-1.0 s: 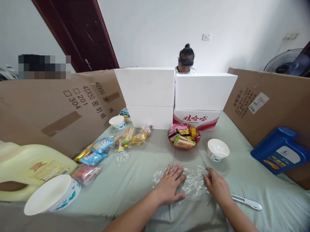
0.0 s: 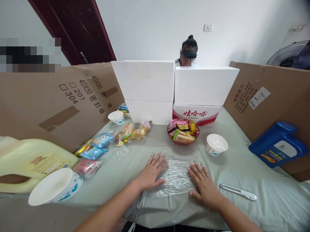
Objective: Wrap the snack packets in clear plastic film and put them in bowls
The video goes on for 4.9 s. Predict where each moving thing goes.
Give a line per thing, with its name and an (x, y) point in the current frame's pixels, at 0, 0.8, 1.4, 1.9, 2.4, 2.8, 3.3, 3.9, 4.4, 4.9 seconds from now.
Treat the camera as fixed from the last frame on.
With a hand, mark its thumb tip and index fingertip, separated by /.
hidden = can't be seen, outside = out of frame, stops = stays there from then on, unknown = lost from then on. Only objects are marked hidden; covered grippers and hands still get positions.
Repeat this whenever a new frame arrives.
clear plastic film: (177, 177) (178, 173) (182, 174) (193, 190) (190, 194) (184, 180) (185, 181) (189, 183) (188, 184) (190, 181)
left hand: (166, 182)/(169, 164) (154, 167)/(156, 165) (178, 181)/(177, 166) (187, 184)/(190, 177) (188, 199)/(187, 192) (176, 189)/(181, 176) (182, 176)/(184, 177) (187, 186)/(190, 171) (187, 188)/(190, 176) (178, 181)/(189, 172)
right hand: (189, 192)/(187, 170) (201, 171)/(199, 171) (178, 191)/(178, 169) (209, 223)/(204, 210) unknown

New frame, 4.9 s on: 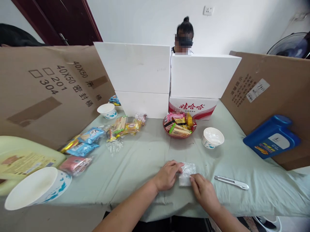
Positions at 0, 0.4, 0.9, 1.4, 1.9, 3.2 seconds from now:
clear plastic film: (187, 175) (185, 169) (184, 168) (187, 169) (180, 168) hidden
small white paper bowl with blue pattern: (213, 138) (213, 138) (213, 138) (213, 138) (213, 138) (231, 111)
left hand: (175, 176)/(185, 166) (174, 175)/(185, 164) (183, 177)/(183, 175) (182, 179)/(182, 179) (170, 163)/(173, 162) (170, 165)/(174, 166)
right hand: (192, 179)/(188, 179) (190, 164)/(190, 166) (189, 164)/(188, 165) (194, 162)/(193, 159) (178, 185)/(176, 166) (215, 121)/(216, 117)

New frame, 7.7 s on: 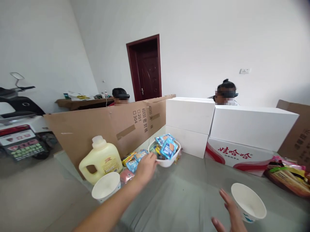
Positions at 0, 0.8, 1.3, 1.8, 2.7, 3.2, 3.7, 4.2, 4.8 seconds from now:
white square dish: (166, 158) (176, 202) (184, 208) (178, 210) (166, 161) (212, 185) (215, 176) stops
wrapped bundle of blue snack packets: (166, 146) (177, 194) (187, 199) (183, 203) (146, 166) (148, 166) stops
yellow snack packet: hidden (162, 153) (162, 153) (162, 153) (162, 153) (162, 153) (162, 153) (191, 173) (214, 226)
clear plastic film: hidden hidden hidden hidden hidden hidden hidden (191, 172) (212, 225)
left hand: (156, 162)/(156, 163) (170, 190)/(167, 176) (192, 209)/(180, 175) unknown
right hand: (212, 209)/(218, 186) (179, 198)/(189, 180) (190, 219)/(190, 215) (187, 228)/(185, 206) (167, 171)/(171, 156) (227, 192)/(224, 190) (225, 189)/(225, 191) outside outside/(222, 231)

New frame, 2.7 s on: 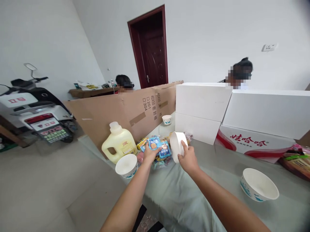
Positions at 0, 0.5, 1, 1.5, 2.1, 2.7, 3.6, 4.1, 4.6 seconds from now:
white square dish: (178, 146) (224, 170) (227, 162) stops
yellow snack packet: (174, 139) (174, 139) (174, 139) (203, 158) (225, 203) (223, 202) (224, 214) (230, 210) (219, 193)
clear plastic film: hidden hidden hidden (202, 157) (223, 202) (218, 198) (226, 220) (228, 228) (207, 219)
left hand: (162, 147)/(152, 141) (166, 150)/(161, 142) (184, 152)/(188, 143) (202, 158)/(197, 146) (215, 207)/(215, 192) (203, 187)/(201, 181) outside (224, 225)/(234, 218) (213, 183)/(218, 180)
right hand: (180, 155)/(183, 142) (239, 177)/(235, 175) (236, 174)/(235, 176) outside (247, 222)/(232, 207) (250, 224)/(247, 212) outside outside/(233, 224) outside/(231, 225)

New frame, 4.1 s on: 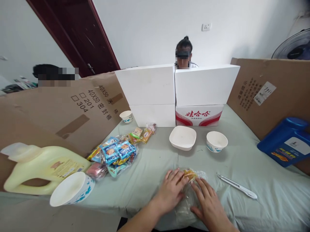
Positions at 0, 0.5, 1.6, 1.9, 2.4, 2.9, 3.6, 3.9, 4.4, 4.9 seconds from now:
yellow snack packet: (189, 175) (180, 166) (184, 137) stops
clear plastic film: (186, 190) (174, 191) (182, 193) (183, 190) (179, 187) (186, 187) (187, 181) stops
left hand: (183, 190)/(189, 181) (172, 162)/(176, 157) (183, 192)/(186, 169) (175, 191)/(177, 165) (162, 180)/(163, 171) (157, 196)/(158, 199) (164, 168)/(164, 159) (164, 168)/(164, 159) (166, 167)/(167, 161) (187, 194)/(189, 172)
right hand: (194, 202)/(190, 185) (193, 204)/(191, 185) (191, 187)/(186, 177) (192, 172)/(196, 158) (199, 196)/(195, 176) (213, 209)/(211, 211) (209, 175)/(209, 170) (206, 172)/(205, 167) (207, 172)/(205, 171) (194, 179)/(193, 167)

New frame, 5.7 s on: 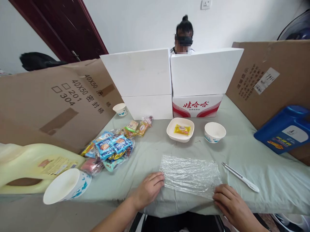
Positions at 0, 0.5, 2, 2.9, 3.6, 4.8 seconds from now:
clear plastic film: (190, 176) (186, 169) (202, 194) (192, 173) (193, 177) (198, 169)
left hand: (160, 186)/(167, 186) (162, 161)/(165, 158) (198, 198)/(203, 187) (190, 170)/(194, 170) (186, 164)/(187, 159) (196, 167)/(199, 169)
right hand: (216, 202)/(212, 200) (208, 167)/(207, 168) (214, 227)/outside (196, 169)/(194, 160) (203, 192)/(199, 176) (189, 200)/(187, 178)

